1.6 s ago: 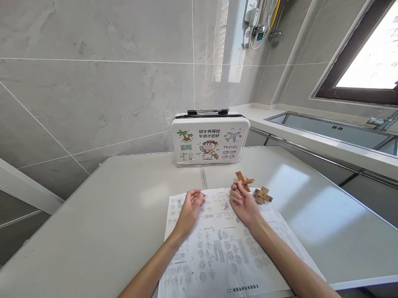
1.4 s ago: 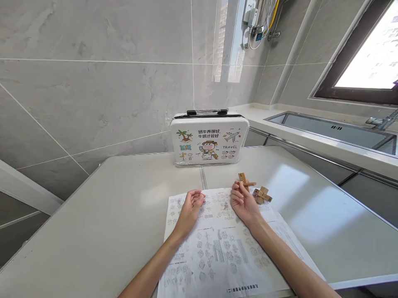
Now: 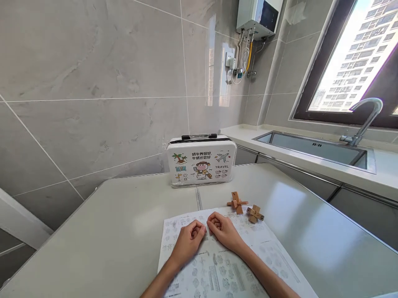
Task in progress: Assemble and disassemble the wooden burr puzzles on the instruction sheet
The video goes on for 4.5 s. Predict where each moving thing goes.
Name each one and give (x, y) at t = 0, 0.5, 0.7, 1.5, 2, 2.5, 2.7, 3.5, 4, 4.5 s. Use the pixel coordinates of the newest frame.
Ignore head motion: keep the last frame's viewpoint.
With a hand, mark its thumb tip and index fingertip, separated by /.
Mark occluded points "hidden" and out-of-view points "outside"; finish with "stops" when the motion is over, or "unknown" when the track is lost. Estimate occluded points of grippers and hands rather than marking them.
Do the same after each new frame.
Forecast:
left hand: (206, 227)/(206, 236) (206, 228)/(206, 236) (206, 228)/(206, 236) (209, 236)/(207, 244) (210, 243)/(210, 249) stops

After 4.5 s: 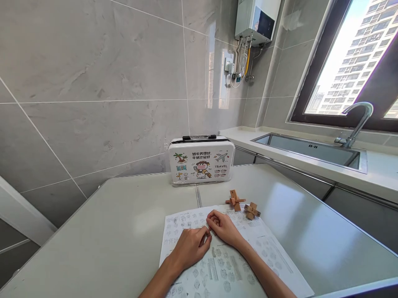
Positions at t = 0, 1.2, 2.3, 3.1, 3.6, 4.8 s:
light tan wooden burr puzzle: (252, 211) (252, 211) (252, 211) (257, 210) hidden (204, 221)
left hand: (208, 238)/(208, 242) (208, 238)/(209, 242) (208, 238)/(209, 242) (209, 238)/(209, 242) (208, 235)/(209, 239) (210, 229)/(204, 210)
right hand: (206, 219)/(208, 223) (240, 198)/(236, 212) (247, 200)/(246, 211) (247, 200)/(243, 210) unknown

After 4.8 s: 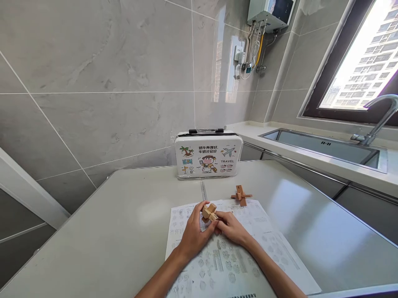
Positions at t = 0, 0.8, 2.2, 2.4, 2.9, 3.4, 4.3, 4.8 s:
left hand: (215, 221)/(209, 203) (218, 227)/(217, 209) (221, 225)/(211, 212) (220, 223)/(213, 211) (207, 208)/(212, 212) (194, 201)/(207, 211) (198, 202)/(209, 217) (205, 208)/(211, 219)
right hand: (214, 221)/(215, 228) (216, 224)/(216, 231) (214, 228)/(212, 211) (210, 231)/(207, 208) (211, 220)/(208, 205) (208, 222)/(210, 206) (214, 212)/(210, 207) (213, 215)/(211, 213)

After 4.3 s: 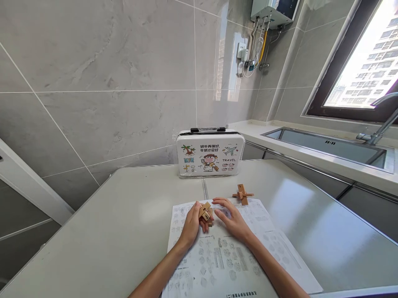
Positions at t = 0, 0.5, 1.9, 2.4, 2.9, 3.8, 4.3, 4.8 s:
left hand: (199, 200)/(210, 215) (206, 206)/(212, 217) (208, 205)/(211, 210) (206, 205)/(201, 213) (205, 204)/(199, 213) (200, 201)/(206, 207) (207, 206)/(208, 210) (208, 210)/(209, 211)
right hand: (215, 210)/(212, 205) (214, 213)/(212, 211) (218, 212)/(219, 211) (217, 219)/(221, 215) (216, 217)/(220, 214) (222, 204)/(216, 206) (220, 203)/(219, 209) (216, 208)/(216, 211)

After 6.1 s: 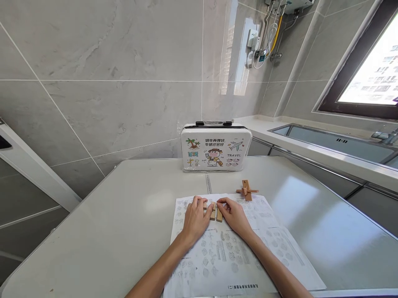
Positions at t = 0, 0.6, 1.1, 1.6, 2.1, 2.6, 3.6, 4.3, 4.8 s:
reddish-brown wooden cross puzzle: (246, 190) (246, 190) (246, 190) (246, 190) (246, 190) (248, 189) (216, 201) (211, 201) (209, 204)
light tan wooden burr puzzle: (214, 212) (211, 212) (202, 210) (192, 207) (182, 204) stops
left hand: (211, 204)/(209, 203) (223, 222)/(217, 202) (199, 206)/(204, 198) (189, 204)/(197, 193) (210, 210)/(218, 205) (217, 220)/(226, 220) (219, 212)/(210, 192) (219, 208)/(211, 193) (219, 211)/(207, 191)
right hand: (217, 203)/(217, 206) (221, 201)/(215, 201) (222, 202)/(220, 204) (222, 203)/(220, 205) (226, 196)/(226, 198) (244, 187)/(243, 190) (214, 210)/(217, 222) (215, 207)/(215, 217) (215, 212)/(215, 219)

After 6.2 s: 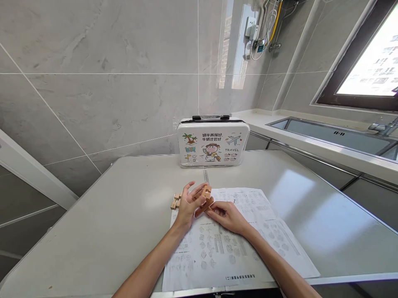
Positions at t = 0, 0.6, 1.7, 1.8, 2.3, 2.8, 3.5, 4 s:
reddish-brown wooden cross puzzle: (206, 199) (222, 185) (222, 185) (222, 185) (221, 186) (218, 188) (212, 198) (216, 200)
flat reddish-brown wooden puzzle slat: hidden (207, 197) (211, 206) (212, 208) hidden hidden hidden hidden
left hand: (204, 196)/(194, 183) (214, 206)/(200, 186) (215, 213)/(216, 197) (216, 213)/(220, 201) (202, 202)/(206, 202) (203, 197)/(204, 195) (206, 193)/(206, 200) (207, 194)/(207, 201)
right hand: (208, 211)/(211, 217) (229, 186)/(230, 196) (228, 186)/(228, 195) (228, 186)/(228, 195) (228, 187)/(228, 196) (225, 188)/(227, 199) (220, 198)/(211, 193) (223, 196)/(217, 194)

